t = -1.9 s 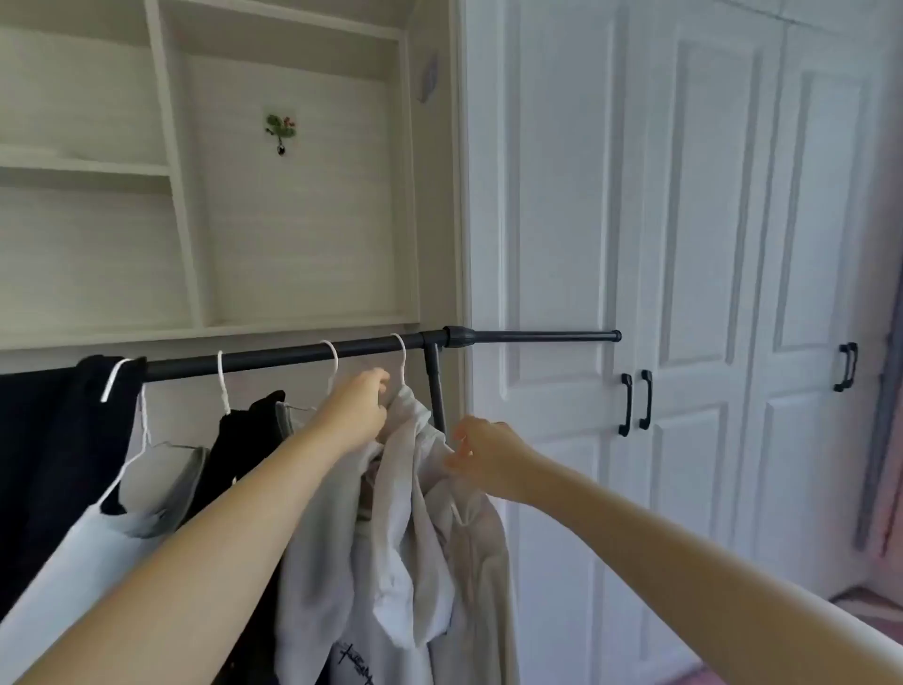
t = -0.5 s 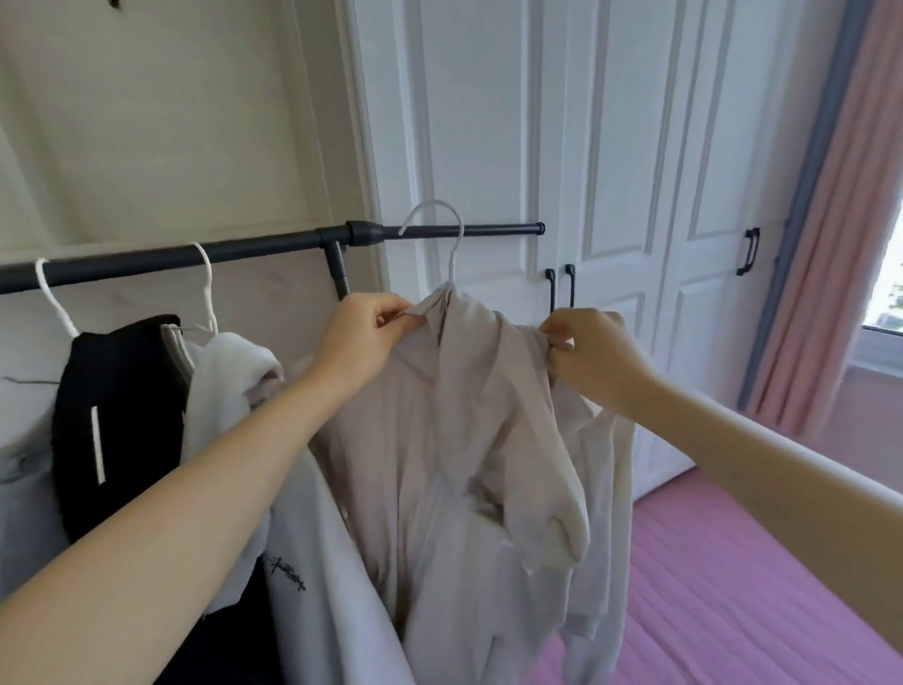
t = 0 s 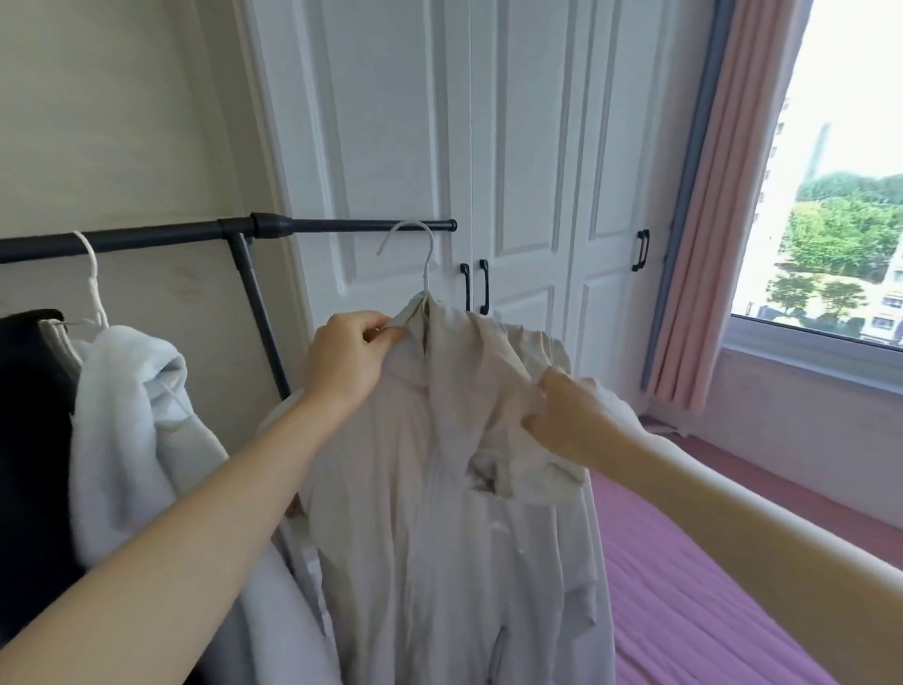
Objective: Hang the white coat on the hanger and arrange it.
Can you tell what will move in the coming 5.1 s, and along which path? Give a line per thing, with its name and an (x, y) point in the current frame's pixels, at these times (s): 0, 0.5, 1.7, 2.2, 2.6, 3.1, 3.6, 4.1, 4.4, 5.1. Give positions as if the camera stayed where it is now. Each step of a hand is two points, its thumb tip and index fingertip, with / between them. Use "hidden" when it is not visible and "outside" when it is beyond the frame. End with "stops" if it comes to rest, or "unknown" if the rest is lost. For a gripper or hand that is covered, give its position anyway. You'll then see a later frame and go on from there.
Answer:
white hooded zip coat on hanger: (444, 516) (482, 532) (435, 509) (438, 504) (466, 496) (489, 490) (483, 449) (447, 384) (422, 370) (403, 399)
left hand: (402, 325)/(400, 343) (423, 358)/(436, 364) (394, 347)/(389, 365) (356, 344)/(350, 363) (282, 338)/(262, 379) (404, 329)/(373, 363) (406, 324)/(386, 352) (381, 275)/(384, 276) (356, 269)/(354, 290) (341, 311)/(345, 289)
right hand: (536, 416)/(540, 386) (586, 218)/(572, 215) (529, 297)/(524, 325) (512, 334)/(534, 359) (540, 312)/(544, 331) (561, 314)/(572, 342) (555, 322)/(561, 341) (499, 262)/(511, 281) (470, 260)/(478, 279) (453, 299)/(451, 291)

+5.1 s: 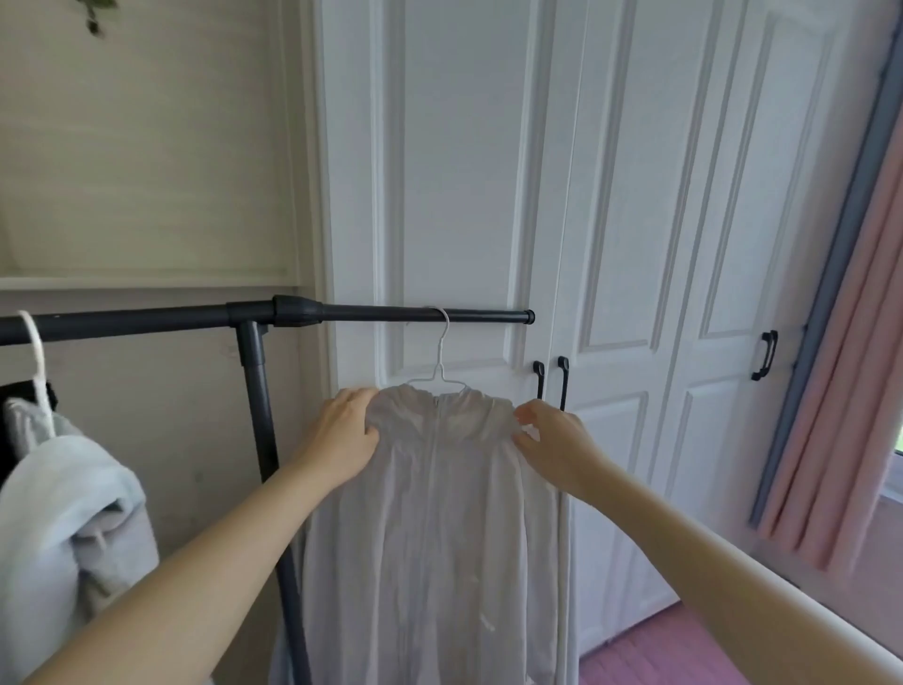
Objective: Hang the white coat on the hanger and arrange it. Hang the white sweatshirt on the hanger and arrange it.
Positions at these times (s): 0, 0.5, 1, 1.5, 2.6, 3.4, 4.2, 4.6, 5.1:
white hooded zip coat on hanger: (435, 544) outside stops
white sweatshirt with black logo on hanger: (71, 558) (71, 558) (71, 558) outside (216, 682) outside outside outside outside
left hand: (370, 420)/(381, 389) (238, 462)/(255, 427) outside (14, 453)/(34, 404) (176, 428)/(193, 371) (271, 519)/(279, 529) (346, 609)/(351, 618) (289, 530)/(295, 541) (283, 490)/(292, 490)
right hand: (519, 429)/(517, 411) (381, 523)/(372, 510) (138, 579)/(170, 571) (96, 556)/(44, 601) (282, 473)/(262, 502) (472, 584)/(443, 605) (558, 506)/(537, 518) (477, 532)/(487, 592) (548, 592)/(600, 636)

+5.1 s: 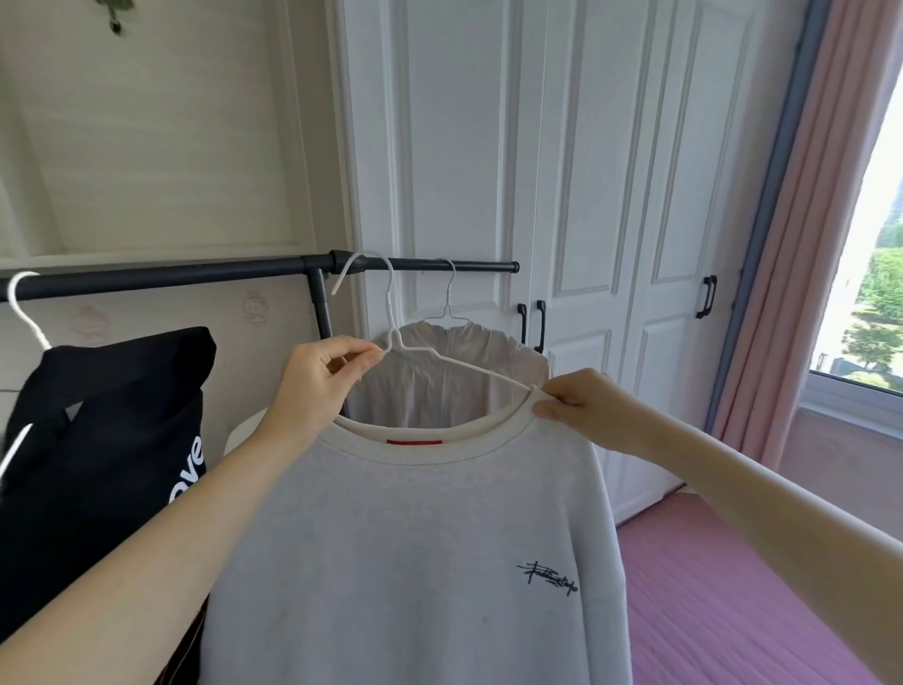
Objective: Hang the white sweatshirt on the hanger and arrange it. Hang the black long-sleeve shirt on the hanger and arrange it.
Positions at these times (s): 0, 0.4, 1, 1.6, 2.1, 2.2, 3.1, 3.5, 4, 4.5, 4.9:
white sweatshirt with black logo on hanger: (423, 558) (408, 556) (452, 543) (519, 522) (516, 467) (505, 455) (452, 440) (455, 454) (447, 487) stops
left hand: (381, 354)/(388, 351) (385, 350)/(398, 346) (360, 385)/(364, 391) (435, 388)/(450, 381) (438, 355)/(451, 357) (430, 343)/(438, 341) (386, 337)/(386, 347) (392, 345)/(389, 335) (343, 403)/(349, 395) (57, 438)/(68, 414) outside
right hand: (539, 408)/(569, 422) (518, 388)/(555, 406) (526, 360)/(561, 387) (614, 386)/(620, 407) (589, 344)/(601, 363) (573, 337)/(592, 356) (499, 337)/(508, 352) (515, 340)/(513, 330) (469, 419)/(461, 413) (318, 469)/(299, 486) (96, 485)/(82, 486)

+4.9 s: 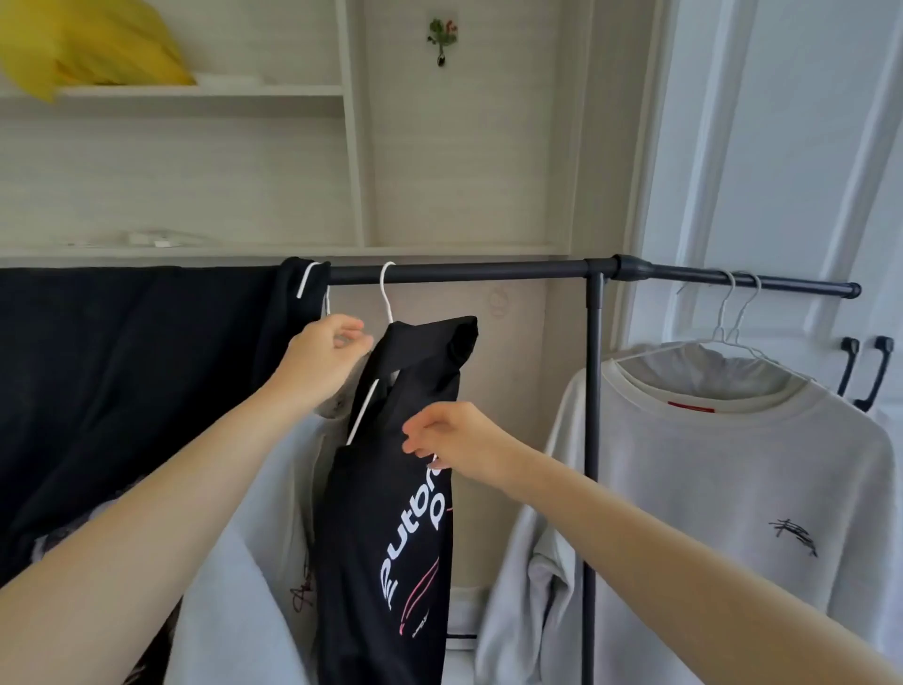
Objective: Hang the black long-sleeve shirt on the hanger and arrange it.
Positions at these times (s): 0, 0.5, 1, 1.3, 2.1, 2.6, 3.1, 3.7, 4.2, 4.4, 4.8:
black long-sleeve shirt on hanger: (388, 516) (396, 490) (468, 494) (542, 535) (681, 599) (691, 645) (735, 676) (764, 636) (742, 633) (726, 609) (704, 595)
left hand: (370, 335)/(364, 322) (394, 310)/(407, 318) (432, 289)/(442, 293) (500, 315)/(490, 323) (659, 413)/(665, 427) (708, 382)/(729, 380) (572, 338)/(576, 333) (596, 425)/(574, 404) (696, 399)/(702, 400) (689, 374)/(695, 377) (672, 368)/(681, 364)
right hand: (415, 441)/(404, 438) (376, 403)/(367, 398) (493, 368)/(467, 379) (562, 387)/(551, 398) (742, 432)/(722, 444) (726, 488)/(720, 508) (820, 508)/(811, 521) outside/(899, 440) outside outside outside

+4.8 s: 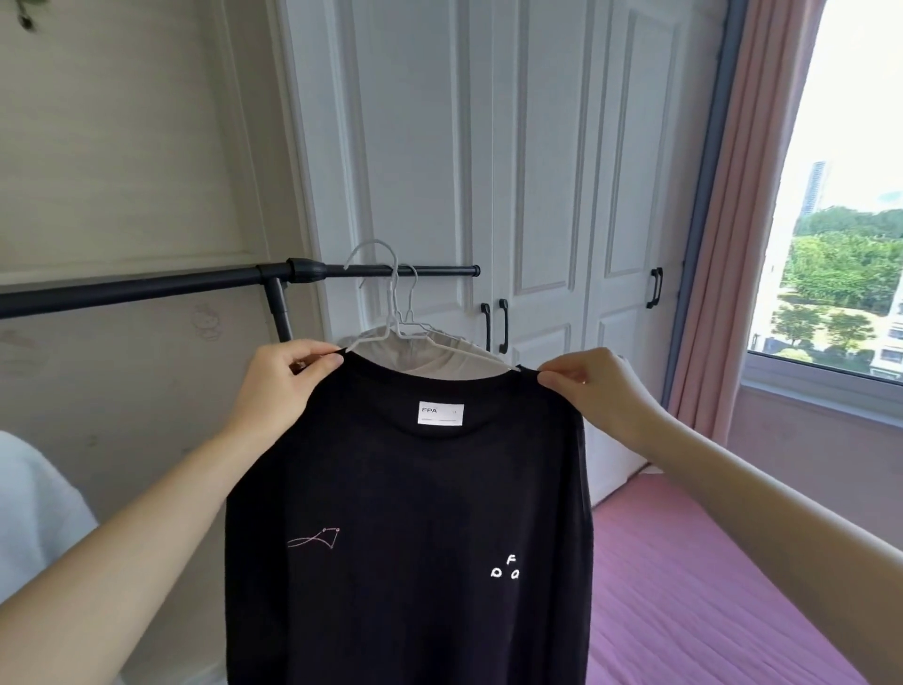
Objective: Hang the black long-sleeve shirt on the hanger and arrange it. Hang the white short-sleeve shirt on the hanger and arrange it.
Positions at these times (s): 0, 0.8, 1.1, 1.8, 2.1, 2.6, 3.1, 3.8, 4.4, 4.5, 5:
black long-sleeve shirt on hanger: (420, 530) (483, 514) (492, 501) (428, 451) (421, 460) (428, 473) (411, 492) stops
white short-sleeve shirt with red script on hanger: (35, 523) (35, 523) (35, 523) (35, 523) (35, 523) (35, 523) (35, 523) (35, 523) outside outside (87, 648)
left hand: (338, 354)/(346, 350) (382, 362)/(392, 360) (398, 360)/(405, 361) (348, 326)/(351, 339) (348, 333)/(348, 344) (362, 373)/(353, 346) (268, 472)/(269, 458) outside outside outside outside
right hand: (544, 372)/(529, 381) (577, 366)/(563, 376) (569, 352)/(558, 363) (465, 319)/(459, 331) (457, 333)/(452, 345) (469, 347)/(463, 357) (380, 463)/(364, 461) outside outside outside (13, 404)/(11, 422)

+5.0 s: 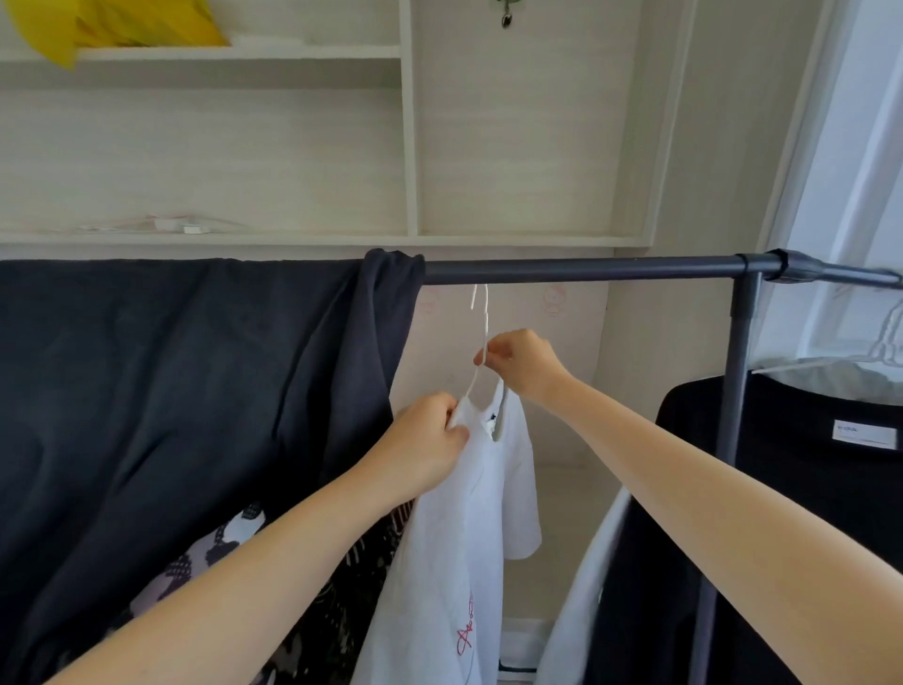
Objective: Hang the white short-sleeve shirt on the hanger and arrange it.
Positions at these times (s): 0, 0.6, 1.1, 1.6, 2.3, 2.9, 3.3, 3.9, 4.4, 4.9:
white short-sleeve shirt with red script on hanger: (444, 551) (438, 626) (497, 643) outside outside outside outside (889, 592) outside outside
left hand: (462, 419)/(459, 429) (447, 484)/(450, 485) (498, 427)/(493, 442) (700, 432)/(773, 444) outside outside (782, 345)/(802, 341) (807, 392)/(802, 351) (834, 470)/(832, 446) (610, 546)/(609, 521)
right hand: (484, 353)/(477, 366) (517, 417)/(519, 426) (639, 423)/(634, 427) outside outside outside outside outside outside (839, 581)/(794, 551)

